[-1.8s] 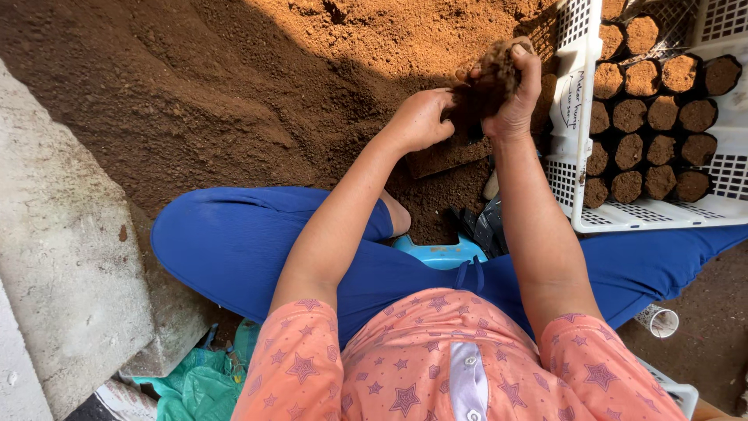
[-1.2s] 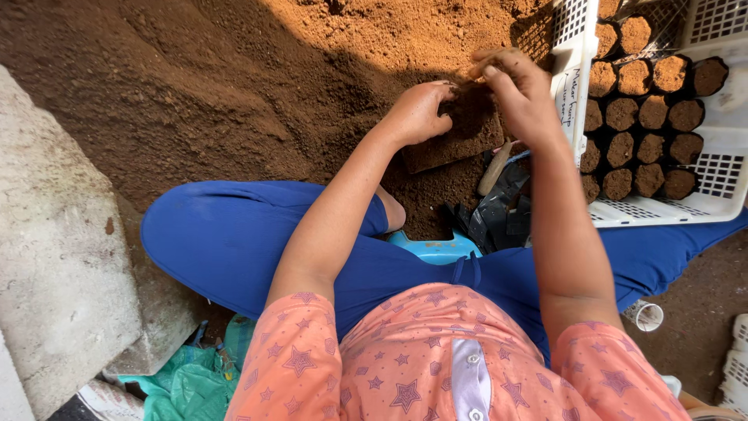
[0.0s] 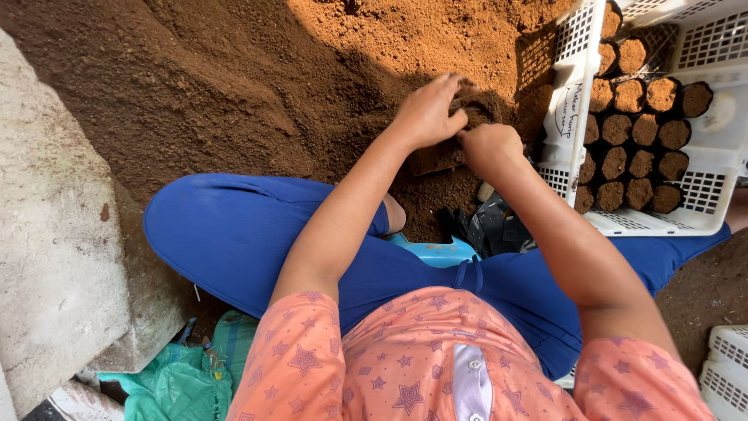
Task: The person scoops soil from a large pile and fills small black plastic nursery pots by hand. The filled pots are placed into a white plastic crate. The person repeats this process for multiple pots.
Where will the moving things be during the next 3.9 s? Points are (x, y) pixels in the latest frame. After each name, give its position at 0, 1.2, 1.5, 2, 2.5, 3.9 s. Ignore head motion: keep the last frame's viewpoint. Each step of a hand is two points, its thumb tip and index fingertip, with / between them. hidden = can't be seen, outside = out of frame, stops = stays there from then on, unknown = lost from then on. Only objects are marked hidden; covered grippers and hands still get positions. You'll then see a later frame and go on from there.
small black plastic nursery pot: (471, 118) (495, 132) (490, 149) (465, 141) (463, 142) (461, 149)
left hand: (458, 111)/(460, 71) (476, 122)/(510, 85) (486, 140)/(509, 135) (465, 130)/(448, 114) (461, 143)/(447, 154) (393, 79)/(365, 78)
right hand: (469, 146)/(466, 144) (488, 169)/(504, 135) (478, 184)/(487, 162) (462, 167)/(485, 153) (494, 136)/(503, 145) (450, 75)/(460, 74)

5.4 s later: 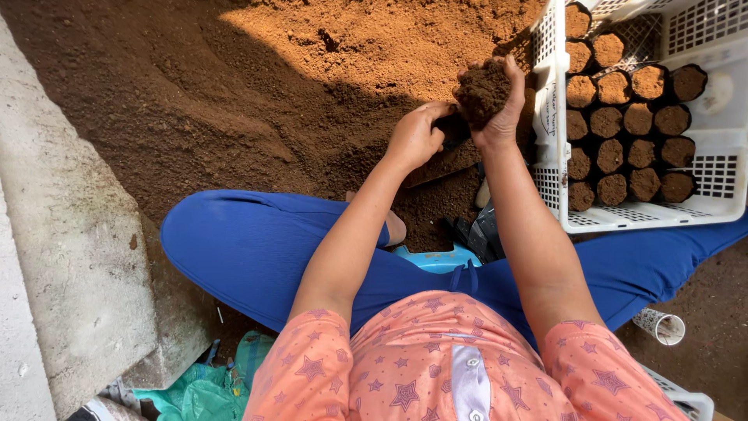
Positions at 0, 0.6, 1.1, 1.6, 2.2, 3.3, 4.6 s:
small black plastic nursery pot: (453, 125) (458, 127) (458, 135) (451, 130) (455, 135) (453, 142) (467, 140)
left hand: (435, 131)/(449, 106) (438, 139)/(438, 120) (435, 143)/(438, 131) (440, 141)/(449, 116) (441, 127)/(432, 131) (439, 133)/(432, 142) (476, 127)/(461, 136)
right hand: (513, 61)/(490, 61) (488, 62)/(484, 76) (469, 161)/(472, 137) (450, 149)/(447, 137) (474, 135)/(481, 147) (470, 132)/(481, 148) (506, 134)/(510, 140)

